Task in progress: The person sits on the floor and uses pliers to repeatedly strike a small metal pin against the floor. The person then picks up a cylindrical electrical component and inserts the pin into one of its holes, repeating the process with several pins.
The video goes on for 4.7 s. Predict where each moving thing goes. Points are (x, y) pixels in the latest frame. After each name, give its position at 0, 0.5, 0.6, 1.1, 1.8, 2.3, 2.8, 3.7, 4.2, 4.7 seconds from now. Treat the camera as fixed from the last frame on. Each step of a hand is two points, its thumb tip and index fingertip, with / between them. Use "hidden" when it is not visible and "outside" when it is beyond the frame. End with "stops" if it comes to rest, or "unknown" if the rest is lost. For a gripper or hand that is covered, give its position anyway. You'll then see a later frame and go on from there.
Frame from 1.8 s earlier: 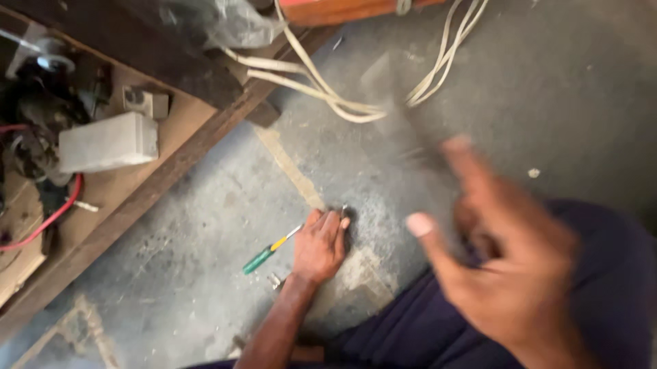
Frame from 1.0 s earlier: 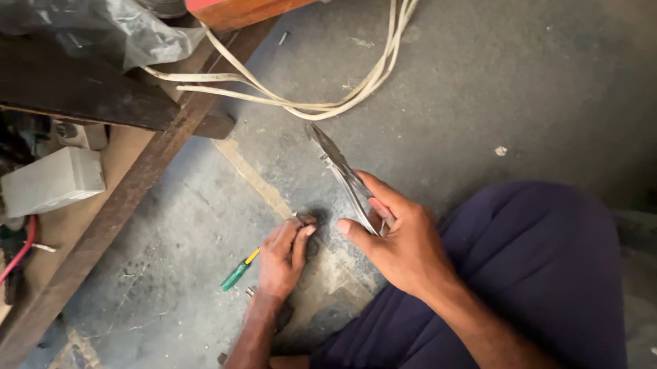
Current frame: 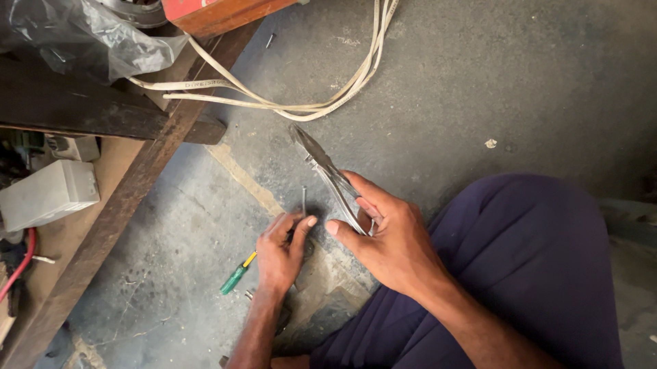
metal pliers with one red handle: (334, 180) (339, 180) (337, 180) (337, 180) (337, 183) (322, 206) (367, 206) (348, 201) (345, 213) (336, 212)
long thin metal pin: (304, 202) (307, 216) (305, 213) (308, 215) (311, 218) (317, 216) (324, 223) (282, 198) (286, 206) (293, 221)
cylindrical metal motor housing: (307, 234) (307, 238) (306, 237) (307, 239) (308, 231) (305, 224) (311, 231) (284, 225) (302, 237) (299, 234)
left hand: (312, 221)/(305, 218) (314, 228)/(307, 229) (313, 229)/(305, 230) (314, 229)/(306, 226) (315, 228)/(308, 227) (320, 225)/(312, 225) (324, 235)/(318, 235) (296, 209)/(291, 211) (291, 218)/(289, 216) (298, 225)/(295, 227)
right hand: (331, 227)/(341, 169) (337, 226)/(347, 172) (336, 228)/(345, 174) (335, 228)/(341, 172) (343, 229)/(354, 166) (336, 250)/(342, 183) (370, 259)/(400, 195) (348, 247)/(367, 189) (349, 257)/(359, 197) (345, 260)/(355, 199)

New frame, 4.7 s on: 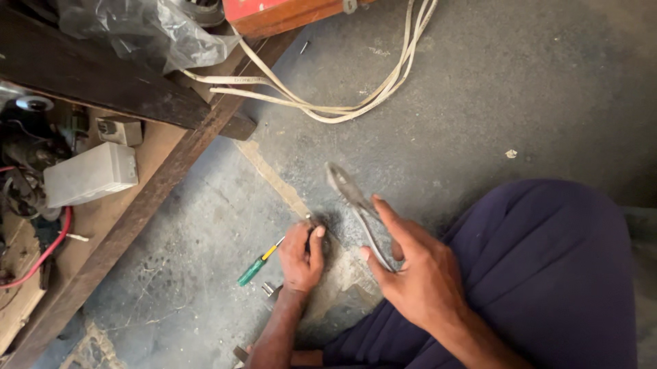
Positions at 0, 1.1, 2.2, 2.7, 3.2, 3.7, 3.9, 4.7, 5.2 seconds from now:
metal pliers with one red handle: (361, 210) (349, 231) (449, 213) (417, 228) (351, 243) (364, 180) (361, 190) stops
long thin metal pin: (311, 222) hidden (332, 212) (332, 211) (331, 222) (329, 235) (329, 247) (353, 256) (367, 237)
cylindrical metal motor housing: (316, 236) hidden (330, 219) (329, 220) (326, 229) (323, 239) (325, 243) (292, 315) (279, 338)
left hand: (316, 226)/(313, 229) (328, 232)/(326, 229) (337, 229)/(336, 225) (331, 220)/(329, 214) (333, 226)/(330, 220) (343, 241)/(330, 226) (343, 255)/(333, 230) (310, 320)/(283, 292) (305, 342)/(269, 314)
right hand: (367, 257)/(379, 199) (361, 272)/(348, 206) (397, 255)/(428, 208) (362, 249)/(363, 189) (366, 274)/(358, 217) (351, 241)/(352, 186) (331, 263)/(328, 236) (380, 233)/(364, 242) (407, 198)/(380, 217)

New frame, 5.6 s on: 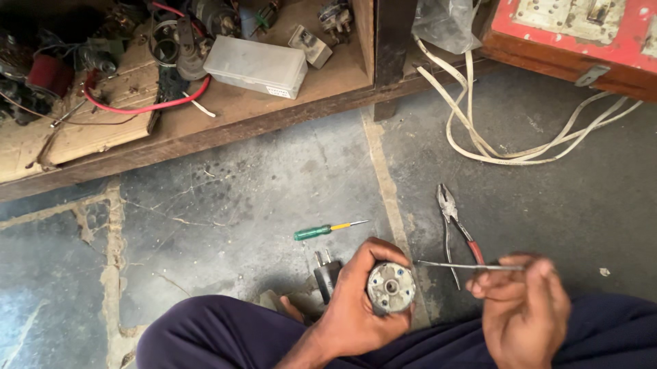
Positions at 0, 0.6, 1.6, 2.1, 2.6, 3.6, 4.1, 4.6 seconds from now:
metal pliers with one red handle: (454, 225) (454, 225) (454, 225) (455, 223) (483, 220) (559, 239) (646, 313) (447, 243)
long thin metal pin: (472, 266) (473, 240) (456, 227) (432, 202) (428, 211) (426, 224) (425, 221) (422, 227)
cylindrical metal motor housing: (390, 288) (412, 236) (431, 229) (418, 223) (420, 220) (413, 229) hidden hidden
left hand: (406, 304)/(402, 264) (409, 250)/(425, 220) (437, 241)/(441, 222) (428, 224)/(422, 222) (426, 224)/(424, 217) (416, 236)/(415, 229) stops
right hand: (549, 269)/(511, 268) (499, 238)/(480, 237) (461, 223)/(452, 223) (446, 269)/(483, 232) (475, 251)/(479, 234) (531, 283)/(603, 248) (540, 283)/(634, 254) (466, 280)/(494, 236)

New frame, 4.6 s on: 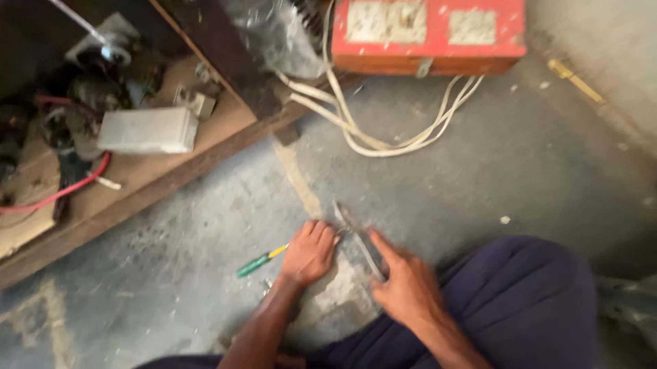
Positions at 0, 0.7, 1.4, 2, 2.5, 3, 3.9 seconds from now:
metal pliers with one red handle: (359, 238) (367, 218) stops
long thin metal pin: (341, 232) (355, 241) (360, 240) (358, 244) (363, 232) (367, 232) (367, 228)
cylindrical metal motor housing: hidden (332, 254) (289, 305) (268, 314) (317, 261) (344, 244) (341, 240)
left hand: (337, 241)/(335, 233) (337, 262)/(328, 229) (327, 331)/(286, 273) (299, 341)/(258, 282) (335, 278)/(313, 239) (355, 258)/(344, 226) (365, 252)/(346, 216)
right hand: (379, 265)/(383, 219) (353, 238)/(354, 234) (373, 233)/(365, 236) (366, 235)/(361, 237) (391, 224)/(383, 222) (382, 219)/(374, 222) (386, 215)/(375, 222)

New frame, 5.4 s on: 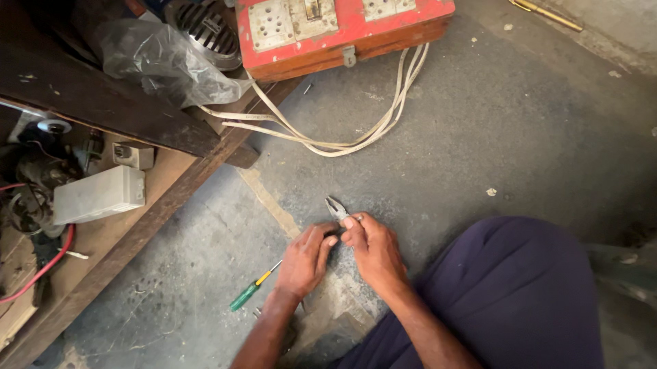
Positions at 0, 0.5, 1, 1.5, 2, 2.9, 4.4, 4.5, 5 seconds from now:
metal pliers with one red handle: (340, 213) (352, 229) (349, 225) (375, 201) (349, 230) (336, 231) (347, 239) (352, 225) (368, 207)
long thin metal pin: (343, 228) (337, 233) (318, 214) (321, 218) (322, 225) hidden (323, 229) stops
left hand: (334, 240)/(334, 229) (335, 239)/(331, 233) (324, 229)/(319, 229) (326, 231)/(319, 233) (328, 236)/(323, 233) (324, 233)/(320, 228) (324, 237)/(321, 234) (325, 234)/(322, 230) (325, 238)/(321, 235)
right hand: (349, 222)/(346, 225) (353, 260)/(361, 219) (348, 253)/(368, 229) (371, 225)/(369, 218) (368, 270)/(357, 203) (356, 272)/(343, 210) (358, 274)/(353, 215) (361, 262)/(367, 204) (371, 250)/(396, 192)

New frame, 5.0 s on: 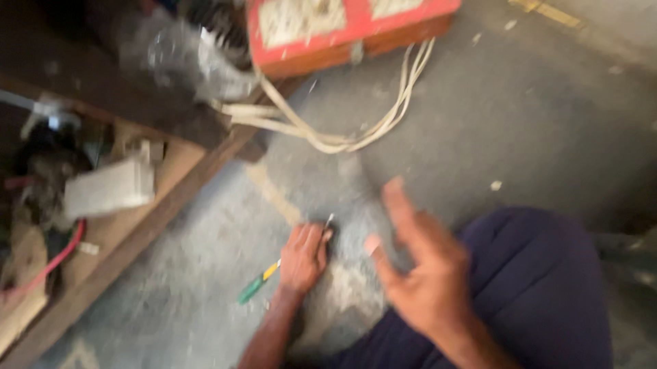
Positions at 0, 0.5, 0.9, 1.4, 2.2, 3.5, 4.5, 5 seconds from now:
metal pliers with one red handle: (372, 200) (373, 216) (361, 221) stops
long thin metal pin: (328, 222) (331, 235) (335, 245) (363, 233) (371, 224) (363, 228) (361, 228) (346, 251)
cylindrical metal motor housing: hidden hidden (318, 254) (302, 294) outside (236, 360) outside (270, 302)
green and yellow screwdriver: (262, 280) (262, 280) (262, 280) (237, 306) (197, 327) stops
left hand: (327, 232)/(323, 229) (329, 243)/(325, 237) (335, 259)/(315, 228) (327, 317)/(293, 276) outside/(251, 362) outside/(256, 321) outside/(251, 341) (232, 294)/(276, 280)
right hand: (375, 243)/(401, 185) (379, 246)/(385, 203) (340, 244)/(340, 233) (387, 211)/(370, 223) (387, 206)/(377, 216) (377, 209)/(367, 220) (376, 209)/(365, 220) (368, 258)/(358, 245)

